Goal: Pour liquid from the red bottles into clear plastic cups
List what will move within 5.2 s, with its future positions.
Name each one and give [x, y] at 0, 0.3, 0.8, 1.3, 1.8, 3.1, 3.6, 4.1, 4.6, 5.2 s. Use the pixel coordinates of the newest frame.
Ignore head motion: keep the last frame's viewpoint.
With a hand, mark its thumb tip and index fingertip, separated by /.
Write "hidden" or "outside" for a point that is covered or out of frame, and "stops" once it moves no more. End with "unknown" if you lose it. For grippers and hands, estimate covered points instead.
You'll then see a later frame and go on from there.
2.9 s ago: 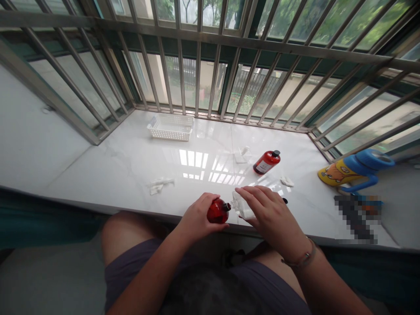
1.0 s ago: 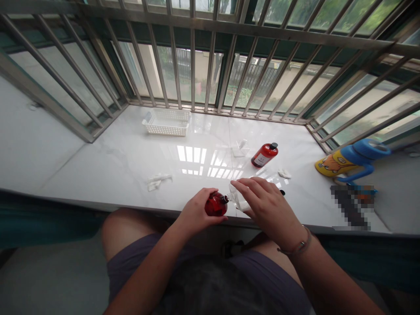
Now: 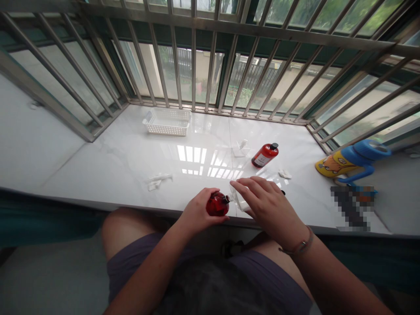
right hand: [248, 201]/[232, 184] [248, 200]/[233, 183] [250, 199]/[233, 183] [249, 198]/[232, 182] [249, 196]/[232, 182] [248, 195]/[231, 181] [248, 194]/[230, 182] [246, 193]/[230, 181] [243, 193]/[227, 183] [241, 194]/[226, 184]

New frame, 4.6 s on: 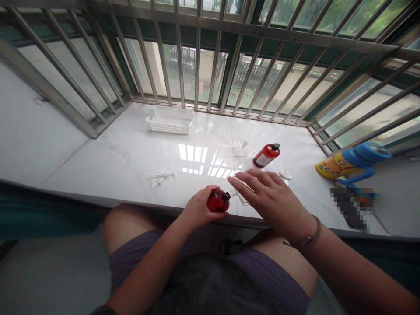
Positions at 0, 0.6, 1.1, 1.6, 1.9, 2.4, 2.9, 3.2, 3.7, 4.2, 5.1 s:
open red bottle: [218, 200] [217, 201] [218, 201] [217, 200] [217, 201] [217, 201] [217, 201] [221, 202] [228, 201] stops
clear square plastic bottle: [241, 196] [240, 196] [238, 196] [237, 198] [236, 199] [244, 192] [265, 195] [266, 198] [259, 200] stops
left hand: [228, 216]/[220, 190] [228, 216]/[220, 190] [228, 216]/[220, 190] [228, 216]/[220, 191] [228, 216]/[220, 191] [227, 217]/[220, 190] [227, 214]/[220, 190] [231, 215]/[223, 190] [238, 215]/[231, 189] stops
right hand: [245, 191]/[230, 180] [244, 192]/[228, 182] [242, 192]/[226, 183] [239, 193]/[224, 184] [239, 194]/[223, 185] [239, 201]/[240, 174] [262, 200]/[265, 183] [274, 204]/[267, 191] [264, 198]/[262, 188] [258, 196]/[262, 184] [255, 196]/[260, 181]

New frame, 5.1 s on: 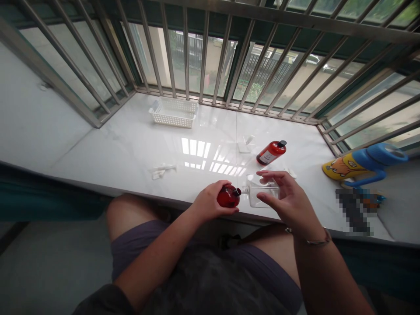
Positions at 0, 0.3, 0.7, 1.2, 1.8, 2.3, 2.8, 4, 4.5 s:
right hand: [257, 193]/[263, 178] [256, 193]/[261, 177] [254, 193]/[260, 177] [254, 193]/[259, 176] [253, 193]/[259, 176] [254, 194]/[259, 176] [253, 194]/[259, 176] [250, 195]/[256, 176] [250, 195]/[254, 175]

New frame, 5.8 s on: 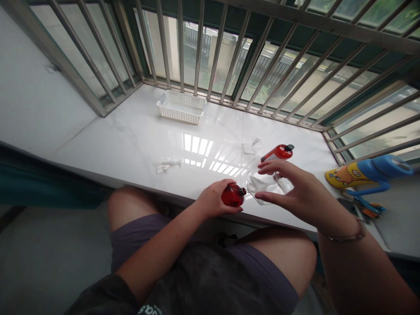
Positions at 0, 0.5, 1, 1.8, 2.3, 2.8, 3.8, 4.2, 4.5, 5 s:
open red bottle: [232, 195] [232, 196] [219, 181] [221, 148] stops
clear square plastic bottle: [268, 186] [271, 190] [278, 204] [284, 189] [286, 176] stops
crumpled white tissue: hidden [294, 177] [294, 177] [294, 177] [292, 176] [301, 170] [252, 180] [230, 174] [198, 194] [224, 185]
left hand: [242, 212]/[237, 184] [241, 213]/[236, 184] [229, 191]/[220, 170] [231, 158]/[215, 136] [181, 215]/[179, 217] [132, 198]/[114, 192] [137, 187]/[118, 187] stops
right hand: [257, 195]/[260, 174] [265, 193]/[267, 180] [262, 207]/[263, 193] [269, 199]/[281, 190] [296, 180]/[298, 179] [303, 172]/[303, 174] [252, 180]/[252, 182] [231, 177]/[231, 179] [204, 197]/[204, 197] [240, 183]/[240, 181]

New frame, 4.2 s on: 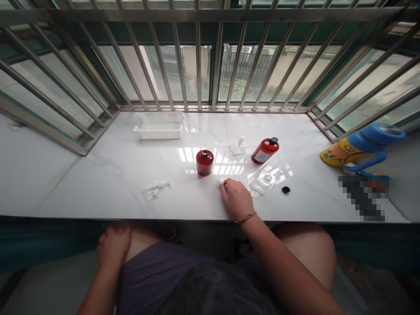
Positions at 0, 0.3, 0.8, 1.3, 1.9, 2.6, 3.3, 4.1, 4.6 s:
crumpled white tissue: [222, 183] [192, 215] [217, 197] [218, 194] [240, 179] [200, 201] [226, 190] [224, 211] [240, 198]
right hand: [223, 186]/[224, 188] [197, 217]/[198, 217] [233, 192]/[233, 188] [221, 198]/[222, 200] [239, 180]/[239, 181] [203, 204]/[203, 205] [227, 195]/[224, 195] [228, 215]/[223, 211] [242, 198]/[240, 201]

